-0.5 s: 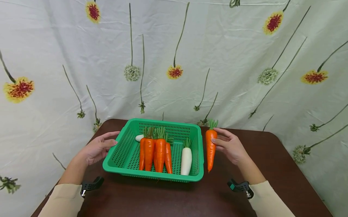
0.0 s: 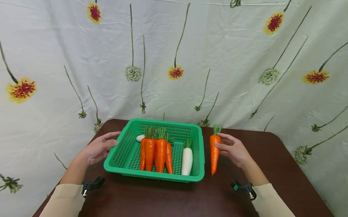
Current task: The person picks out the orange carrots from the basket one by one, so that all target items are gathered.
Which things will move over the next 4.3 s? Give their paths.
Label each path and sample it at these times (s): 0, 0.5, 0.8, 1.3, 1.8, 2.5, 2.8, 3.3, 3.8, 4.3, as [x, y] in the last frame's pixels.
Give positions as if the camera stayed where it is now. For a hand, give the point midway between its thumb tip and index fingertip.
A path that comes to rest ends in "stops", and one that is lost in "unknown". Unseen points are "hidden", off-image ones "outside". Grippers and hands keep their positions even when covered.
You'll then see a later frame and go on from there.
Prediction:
orange carrot: [215, 150] [215, 155] stops
right hand: [209, 139] [209, 145] [208, 147] stops

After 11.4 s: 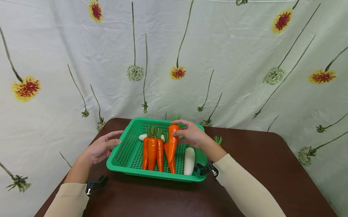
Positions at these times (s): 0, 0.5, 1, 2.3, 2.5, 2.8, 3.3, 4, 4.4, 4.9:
orange carrot: [173, 141] [178, 140] [185, 141] [206, 144] [210, 144] [217, 145] [224, 149] [229, 154] [230, 155] [230, 157]
right hand: [165, 129] [170, 128] [178, 128] [200, 132] [204, 132] [210, 133] [217, 137] [221, 143] [222, 145] [221, 147]

